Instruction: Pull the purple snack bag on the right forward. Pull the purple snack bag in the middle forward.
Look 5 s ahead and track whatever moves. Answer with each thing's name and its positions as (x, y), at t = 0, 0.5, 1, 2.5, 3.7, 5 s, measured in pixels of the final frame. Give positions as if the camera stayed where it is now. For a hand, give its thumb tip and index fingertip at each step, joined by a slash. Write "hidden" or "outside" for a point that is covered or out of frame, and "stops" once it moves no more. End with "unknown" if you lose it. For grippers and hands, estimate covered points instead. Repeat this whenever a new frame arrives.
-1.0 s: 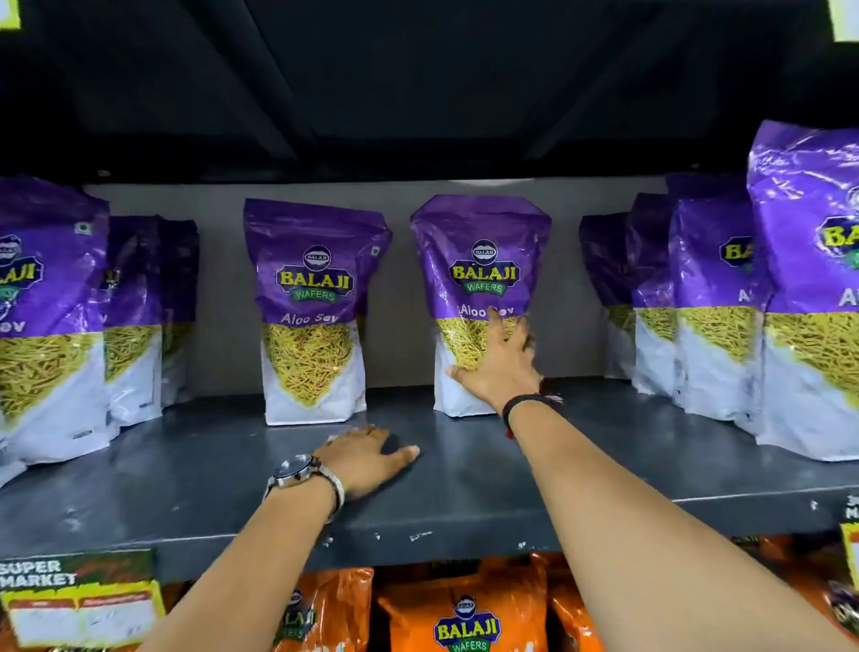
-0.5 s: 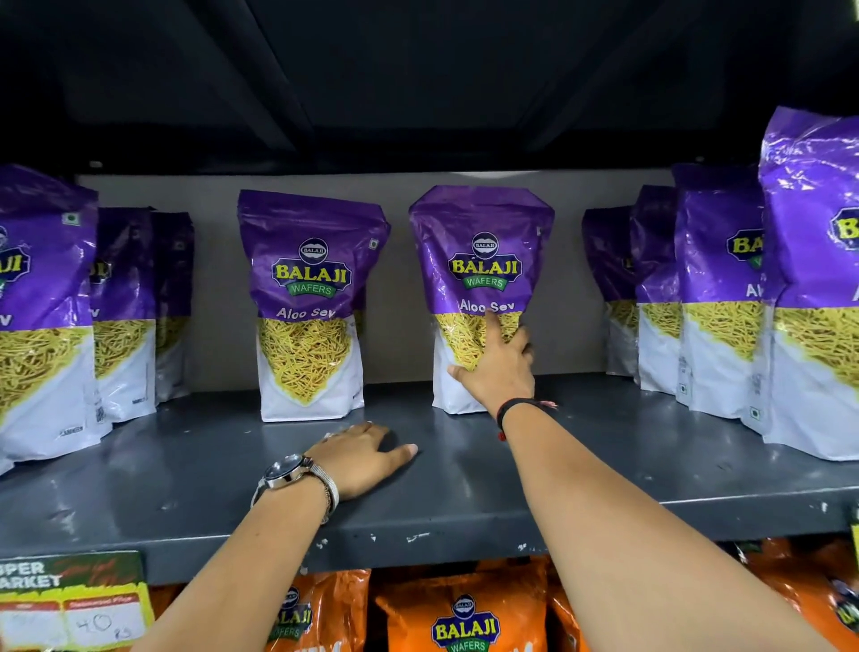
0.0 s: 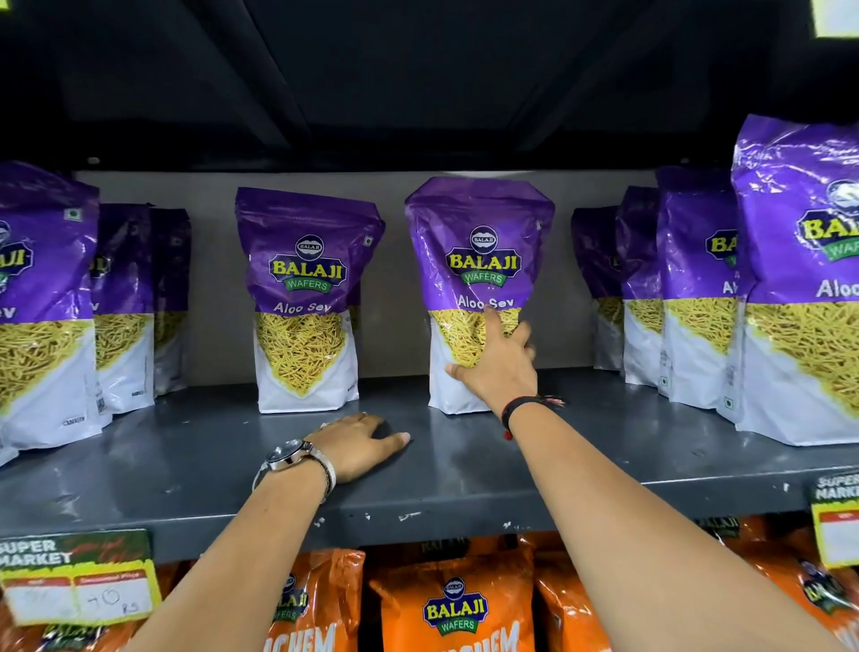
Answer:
purple Aloo Sev snack bag: (479, 296) (491, 298) (511, 299) (533, 301) stops
purple Aloo Sev snack bag: (307, 301) (307, 301) (307, 301) (307, 301) (309, 301) (288, 308)
left hand: (411, 430)/(387, 413) (411, 433)/(385, 414) (411, 431)/(384, 420) (215, 444)/(199, 393) (216, 459)/(218, 430) (213, 460)/(215, 433)
right hand: (450, 365)/(488, 305) (457, 376)/(501, 306) (466, 388)/(522, 306) (283, 330)/(309, 279) (262, 356)/(311, 303) (215, 396)/(291, 298)

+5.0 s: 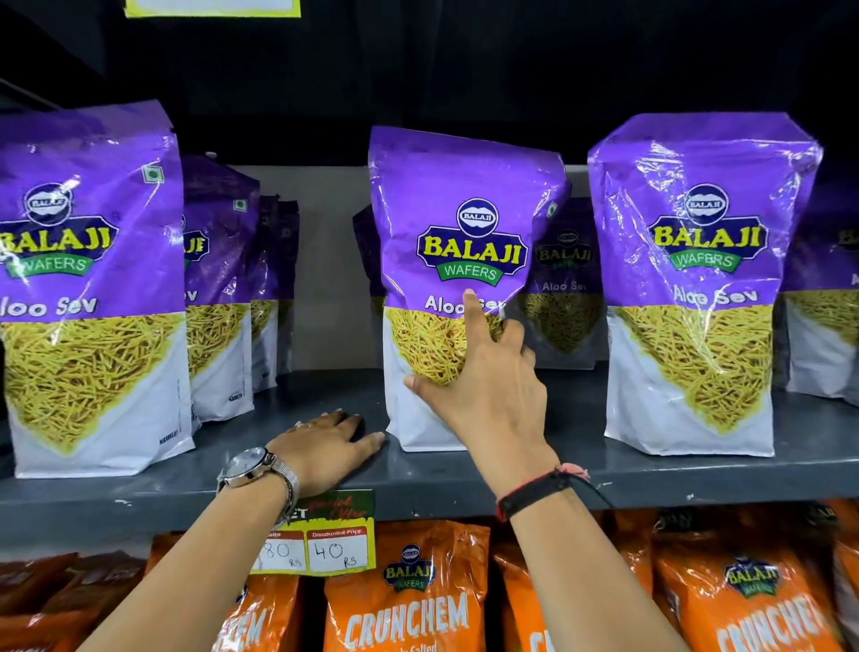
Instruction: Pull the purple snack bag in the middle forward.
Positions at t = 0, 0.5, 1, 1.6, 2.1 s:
left hand: (386, 433)/(366, 410) (377, 441)/(368, 421) (368, 442)/(373, 417) (381, 436)/(369, 414) (383, 433)/(368, 410)
right hand: (407, 373)/(468, 283) (405, 382)/(476, 279) (406, 385)/(478, 277) (405, 418)/(464, 318) (403, 380)/(455, 293)

